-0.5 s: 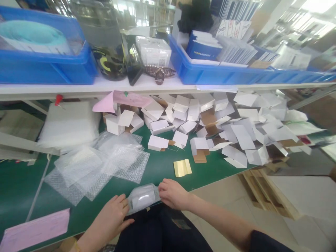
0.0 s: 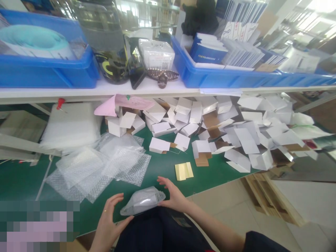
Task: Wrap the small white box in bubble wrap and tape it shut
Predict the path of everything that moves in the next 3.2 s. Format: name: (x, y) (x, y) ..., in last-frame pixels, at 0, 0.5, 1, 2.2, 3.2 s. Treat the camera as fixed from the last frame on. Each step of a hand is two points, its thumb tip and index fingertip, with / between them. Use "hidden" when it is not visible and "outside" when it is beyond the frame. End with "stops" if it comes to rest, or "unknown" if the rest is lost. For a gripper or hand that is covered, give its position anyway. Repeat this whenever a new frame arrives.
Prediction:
left hand: (130, 212)/(124, 197) (135, 208)/(138, 204) (131, 208)/(136, 205) (139, 208)/(144, 203) (132, 197)/(131, 202)
right hand: (158, 207)/(156, 181) (154, 202)/(153, 198) (159, 200)/(156, 199) (158, 192)/(158, 197) (151, 194)/(156, 197)

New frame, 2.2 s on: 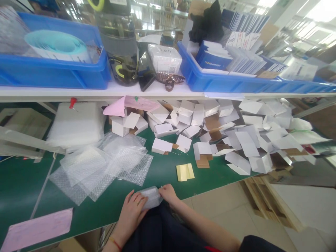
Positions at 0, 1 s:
left hand: (143, 207)/(147, 202) (135, 196)/(134, 201)
right hand: (161, 192)/(160, 197) (154, 194)/(158, 197)

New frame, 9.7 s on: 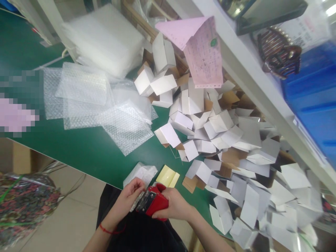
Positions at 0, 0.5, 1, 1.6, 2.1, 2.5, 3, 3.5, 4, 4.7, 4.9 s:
small white box: (140, 179) (140, 179) (140, 179) (142, 178) (143, 179) (137, 176) (122, 169) (123, 170) (111, 170) (97, 167) (98, 167)
clear bubble wrap bag: (140, 178) (140, 178) (140, 178) (143, 177) (145, 179) (138, 176) (122, 168) (123, 170) (111, 170) (97, 167) (99, 167)
red tape dispenser: (153, 202) (155, 200) (164, 205) (160, 198) (164, 199) (155, 192) (131, 179) (145, 188) (124, 183) (113, 179) (113, 180)
left hand: (145, 186)/(143, 191) (146, 182)/(141, 189) (143, 179)/(139, 185) (145, 176)/(140, 179) (146, 169)/(145, 164) (140, 161)/(139, 159) (122, 157)/(122, 159) (121, 155)/(119, 159) (111, 159)/(113, 154) (91, 150)/(94, 151) (99, 154)/(101, 149)
right hand: (151, 221)/(160, 212) (153, 212)/(161, 208) (163, 213)/(173, 212) (157, 200)/(162, 202) (160, 202)/(165, 204) (148, 191)/(153, 195) (121, 177)/(133, 177) (137, 184)/(145, 188) (108, 183)/(126, 178) (97, 179)/(115, 172) (102, 181)/(120, 175)

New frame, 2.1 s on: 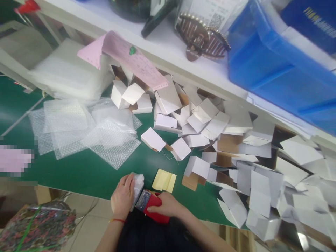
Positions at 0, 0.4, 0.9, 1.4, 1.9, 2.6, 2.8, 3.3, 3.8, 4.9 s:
small white box: (133, 190) (127, 188) (114, 185) (115, 186) (102, 189) (90, 188) (91, 188) (102, 193) (108, 199) (109, 193)
clear bubble wrap bag: (134, 190) (127, 188) (113, 184) (114, 185) (102, 188) (90, 189) (90, 188) (102, 193) (107, 200) (108, 194)
red tape dispenser: (154, 206) (145, 201) (117, 194) (135, 198) (110, 200) (101, 198) (101, 198) (125, 199) (115, 209) (150, 201)
left hand: (132, 181)/(133, 176) (125, 174)/(127, 171) (109, 174)/(111, 175) (107, 172)/(109, 176) (97, 179)/(102, 173) (79, 175)/(84, 175) (85, 177)/(90, 171) (95, 178)/(97, 182) (100, 184)/(110, 178) (116, 208)/(121, 202)
right hand: (149, 211)/(156, 211) (136, 202)/(145, 204) (104, 195)/(121, 191) (125, 197)/(136, 198) (92, 204)/(114, 194) (83, 201)/(104, 190) (88, 202)/(110, 192) (111, 201)/(128, 196) (98, 213)/(118, 199) (134, 205)/(139, 201)

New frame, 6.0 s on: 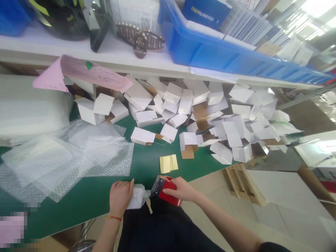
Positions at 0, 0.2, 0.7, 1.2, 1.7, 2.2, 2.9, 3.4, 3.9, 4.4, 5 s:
small white box: (133, 197) (133, 197) (124, 197) (124, 197) (124, 197) (126, 197) (133, 196) (135, 192) (110, 200) (97, 204) (104, 199)
clear bubble wrap bag: (133, 197) (133, 197) (122, 198) (122, 198) (122, 198) (127, 197) (133, 196) (135, 192) (111, 200) (98, 203) (105, 199)
red tape dispenser: (167, 190) (162, 191) (146, 204) (157, 201) (154, 199) (153, 198) (156, 197) (161, 194) (134, 198) (120, 204) (136, 197)
left hand: (136, 180)/(132, 189) (133, 179)/(131, 188) (132, 193)/(134, 200) (98, 192)/(93, 201) (102, 189)/(98, 197) (117, 188)/(119, 192) (125, 188)/(122, 189) (123, 186)/(123, 191) (100, 189)/(102, 193) (102, 206)/(106, 191) (104, 204)/(112, 188)
right hand: (164, 191)/(172, 194) (160, 192)/(168, 195) (141, 210)/(153, 206) (151, 204)/(164, 204) (144, 199)/(157, 200) (145, 199)/(156, 200) (146, 197)/(157, 196) (154, 196)/(163, 193) (123, 203)/(137, 195) (108, 209)/(126, 197) (124, 203)/(137, 193)

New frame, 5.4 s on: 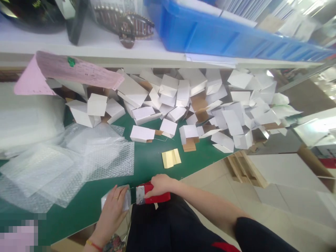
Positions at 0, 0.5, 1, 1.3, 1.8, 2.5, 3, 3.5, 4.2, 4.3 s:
small white box: (116, 200) (100, 211) (67, 242) (117, 202) (116, 204) (123, 197) (120, 197) (125, 201) (117, 206) (116, 206)
clear bubble wrap bag: (116, 200) (100, 211) (67, 242) (117, 202) (116, 204) (123, 197) (120, 197) (125, 201) (117, 206) (116, 206)
red tape dispenser: (153, 193) (134, 199) (109, 224) (142, 193) (129, 202) (151, 180) (149, 182) (147, 193) (147, 188) (145, 189)
left hand: (122, 203)/(128, 187) (105, 218)/(111, 198) outside/(81, 228) (118, 212)/(115, 199) (114, 207)/(114, 199) (114, 205)/(114, 198) (129, 194)/(130, 180) (128, 205)/(124, 191) (121, 207)/(116, 199) (121, 207)/(116, 197)
right hand: (142, 200)/(153, 188) (122, 209)/(135, 195) (95, 238)/(116, 220) (132, 207)/(145, 199) (120, 212)/(130, 196) (143, 186)/(151, 177) (141, 190)/(148, 178) (137, 202)/(144, 187) (138, 196)/(147, 184) (135, 198)/(144, 185)

